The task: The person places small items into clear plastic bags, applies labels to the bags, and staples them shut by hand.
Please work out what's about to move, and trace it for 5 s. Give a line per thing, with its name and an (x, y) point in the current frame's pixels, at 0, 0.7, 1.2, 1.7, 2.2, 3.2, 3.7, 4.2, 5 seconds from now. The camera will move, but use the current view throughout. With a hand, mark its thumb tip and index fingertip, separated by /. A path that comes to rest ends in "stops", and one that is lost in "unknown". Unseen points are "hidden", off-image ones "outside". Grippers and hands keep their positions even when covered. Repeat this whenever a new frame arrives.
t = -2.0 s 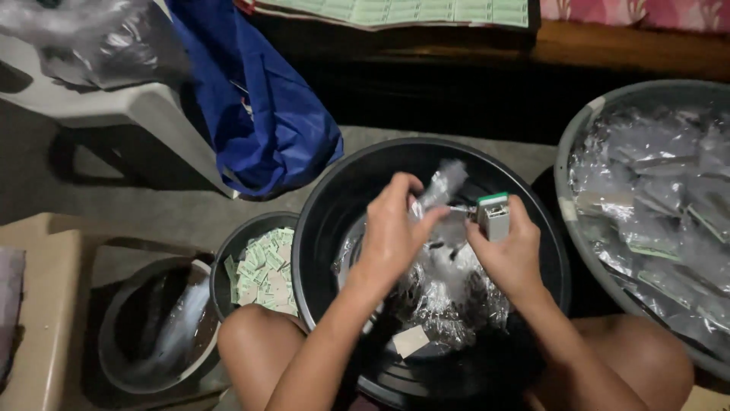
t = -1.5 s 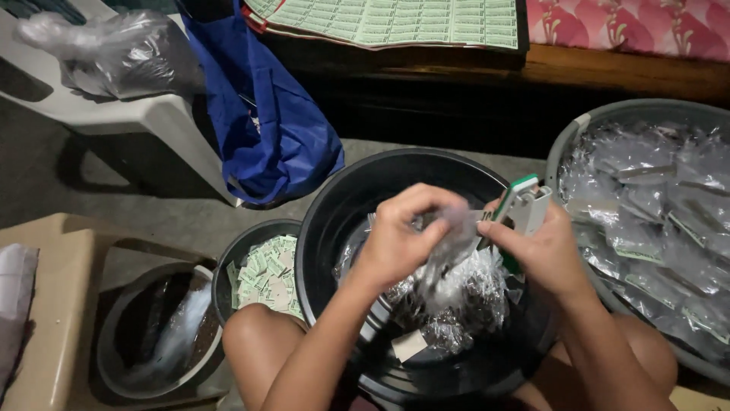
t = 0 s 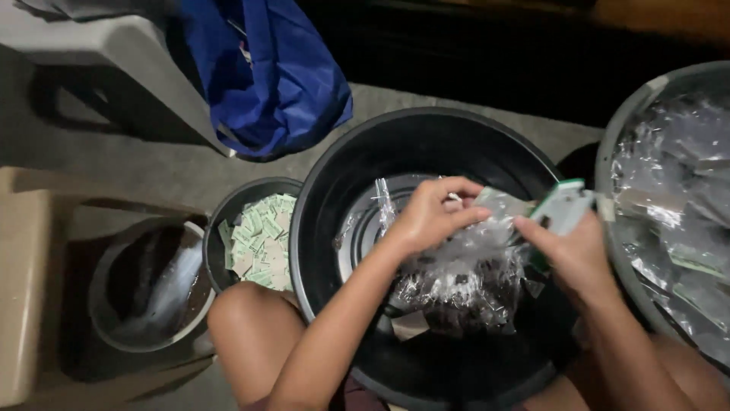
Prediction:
green and white stapler: (560, 211) (582, 208) (546, 210) (587, 237) (610, 255) (556, 207) (583, 225) (516, 258) (559, 254)
labeled bundle of clear packets: (485, 234) (504, 222) (486, 231) (500, 279) (511, 306) (502, 301) (487, 278) (482, 278) (501, 291)
left hand: (479, 211)/(479, 193) (388, 195)/(383, 195) (423, 171)/(423, 162) (515, 261)/(501, 208) (536, 314)/(551, 294) (510, 271)/(504, 257) (470, 247)/(449, 228) (466, 256)/(462, 226) (478, 276)/(497, 245)
right hand: (526, 227)/(539, 210) (539, 218)/(558, 200) (505, 221)/(529, 204) (520, 251)/(551, 236) (539, 268)/(572, 253) (523, 192)/(534, 214) (535, 230)/(561, 219) (494, 264)/(512, 248) (520, 279)/(545, 261)

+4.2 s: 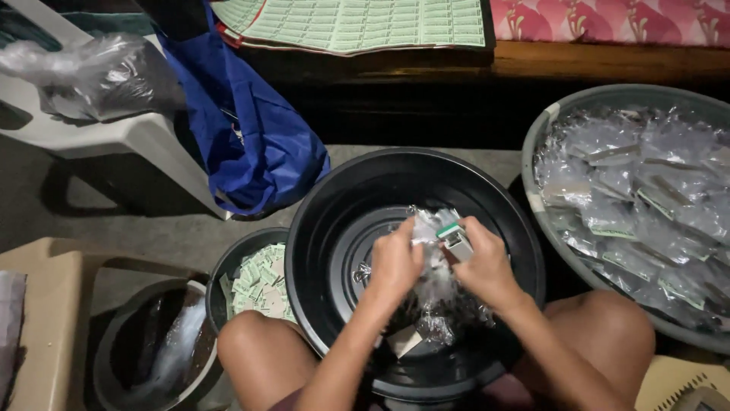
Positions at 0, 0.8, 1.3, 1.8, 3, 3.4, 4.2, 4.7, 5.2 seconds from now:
green and white stapler: (455, 241) (486, 232) (536, 198) hidden (535, 201) (478, 204) (443, 235) (507, 195) (484, 211)
labeled bundle of clear packets: (433, 263) (449, 270) (484, 273) outside hidden hidden hidden hidden hidden
green header card with clear packets: (404, 340) (404, 340) hidden hidden hidden hidden (430, 229) (465, 216) (449, 224)
left hand: (419, 247)/(413, 225) (431, 262)/(440, 233) (442, 318)/(439, 305) (403, 327)/(405, 311) (381, 322)/(383, 325) (378, 311)/(372, 313) (420, 216)/(422, 212) (380, 246)/(377, 245) (395, 200)/(392, 202)
right hand: (441, 250)/(450, 233) (461, 257)/(477, 240) (521, 224)/(529, 193) outside (522, 208)/(525, 192) (470, 223)/(477, 205) (444, 244)/(444, 224) (481, 206)/(490, 196) (459, 223)/(477, 209)

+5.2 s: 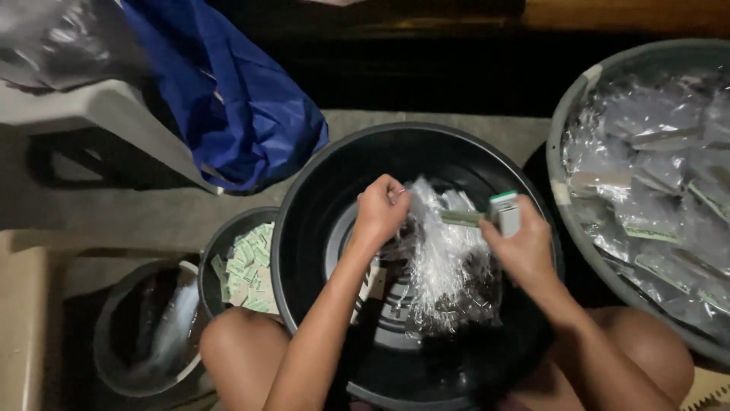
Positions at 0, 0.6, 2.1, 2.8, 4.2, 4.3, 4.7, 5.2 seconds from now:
green and white stapler: (505, 213) (518, 225) (565, 172) (586, 198) (508, 211) (490, 217) (516, 219) (549, 232)
green header card with clear packets: (462, 218) (448, 244) (451, 202) (513, 202) (462, 220) (444, 220) (452, 225) (453, 258)
left hand: (402, 196)/(399, 199) (450, 252)/(438, 218) (455, 211)/(455, 191) (467, 280)/(468, 256) (391, 209)/(385, 208) (399, 202)/(390, 204) (442, 277)/(417, 248) (463, 282)/(462, 265)
right hand: (475, 225)/(497, 211) (471, 248)/(492, 225) (520, 185)/(528, 172) (543, 208)/(560, 196) (476, 218)/(494, 207) (463, 227)/(483, 217) (475, 222)/(500, 213) (485, 255)/(505, 240)

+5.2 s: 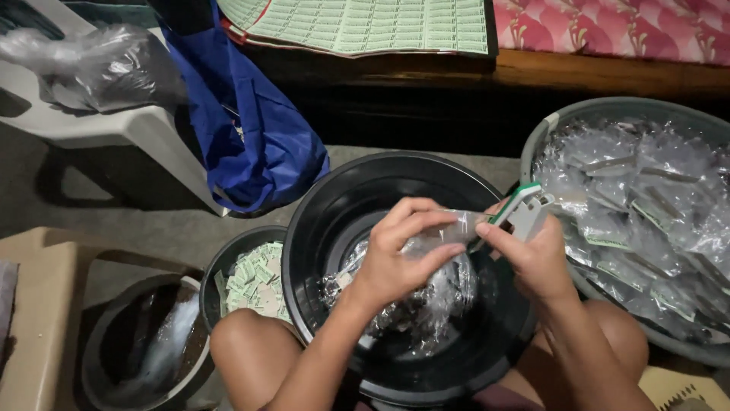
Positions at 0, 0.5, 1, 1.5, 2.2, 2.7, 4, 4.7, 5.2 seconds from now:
green and white stapler: (521, 212) (482, 196) (526, 194) (535, 197) (520, 210) (492, 216) (533, 240) (558, 234) (526, 234)
green header card with clear packets: (447, 229) (442, 242) (460, 209) (485, 196) (473, 208) (437, 221) (470, 239) (484, 221) (470, 229)
left hand: (456, 240)/(455, 223) (445, 245)/(444, 236) (446, 208)/(453, 195) (376, 245)/(370, 234) (363, 255)/(365, 249) (383, 184)/(380, 177) (429, 184)/(420, 174) (430, 178)/(432, 180) (469, 209)/(452, 184)
right hand: (472, 233)/(488, 221) (462, 189)/(467, 207) (497, 207)/(501, 198) (508, 209)/(522, 194) (497, 223)/(509, 214) (461, 231)/(479, 214) (489, 250)/(503, 239) (508, 234)/(524, 228) (483, 241)/(497, 234)

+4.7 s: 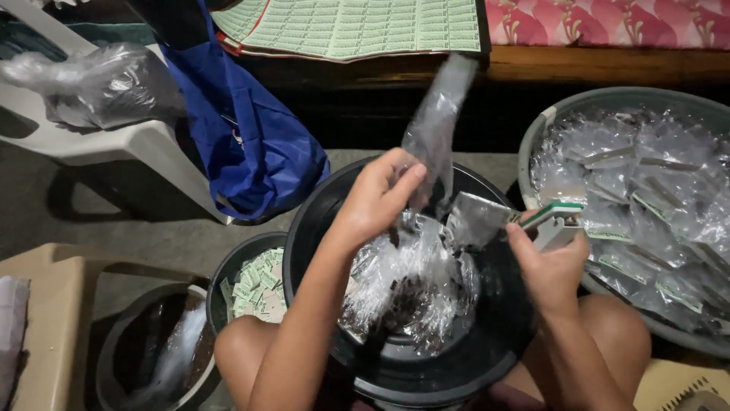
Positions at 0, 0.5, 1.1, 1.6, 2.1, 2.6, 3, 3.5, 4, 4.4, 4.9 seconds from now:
green and white stapler: (555, 225) (523, 227) (533, 223) (542, 222) (532, 235) (492, 219) (509, 217) (517, 220) (495, 176) (485, 188) (490, 187)
green header card with clear packets: (481, 216) (466, 224) (470, 216) (476, 211) (461, 231) (443, 220) (437, 217) (443, 236) (452, 240) stops
left hand: (422, 175)/(425, 176) (463, 204)/(446, 180) (467, 227)/(436, 188) (434, 212)/(434, 202) (411, 179)/(417, 169) (432, 198)/(429, 195) (454, 224)/(448, 167) (452, 248)/(454, 232) (455, 236)/(455, 221) (451, 241)/(441, 230) (443, 241)/(432, 231)
right hand: (505, 228)/(521, 221) (481, 235)/(494, 228) (483, 228)/(501, 219) (494, 226)/(511, 219) (483, 246)/(496, 239) (454, 225)/(470, 219) (464, 229)/(487, 215) (468, 235)/(491, 221) (468, 174)/(472, 193) (461, 174)/(471, 202) (467, 177)/(476, 193)

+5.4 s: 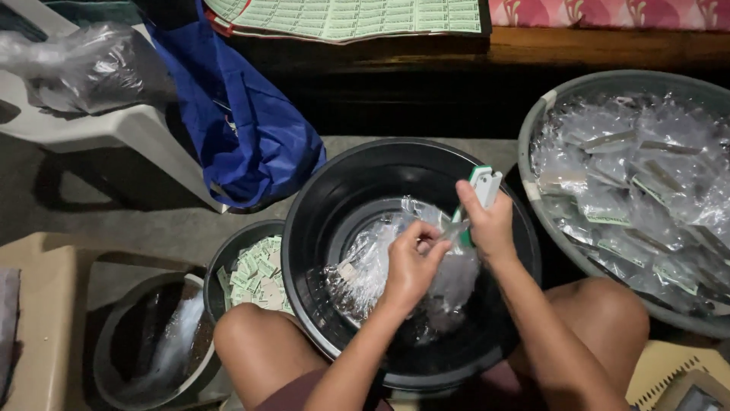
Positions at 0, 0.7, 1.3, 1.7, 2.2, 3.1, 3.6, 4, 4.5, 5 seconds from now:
green and white stapler: (480, 192) (498, 225) (465, 249) (504, 245) (489, 249) outside (663, 139) (579, 169) (484, 203) (485, 197)
green header card with clear packets: (453, 245) (446, 239) (445, 247) (458, 236) (461, 277) outside hidden hidden hidden hidden
small cardboard label: (347, 272) (347, 272) (347, 272) (347, 272) (347, 272) (347, 272) (347, 272) (339, 255) (338, 261) (329, 216)
left hand: (449, 246)/(437, 237) (465, 277)/(418, 207) (431, 252)/(437, 224) (460, 253)/(417, 169) (474, 278)/(474, 206) (391, 319)/(398, 304) (328, 264)/(323, 258) (335, 260)/(333, 255) (331, 266)/(326, 254) (323, 223)/(321, 213)
right hand: (459, 184)/(468, 200) (466, 241)/(480, 229) (464, 257)/(468, 237) (475, 254)/(486, 244) (489, 277)/(491, 246) outside unknown

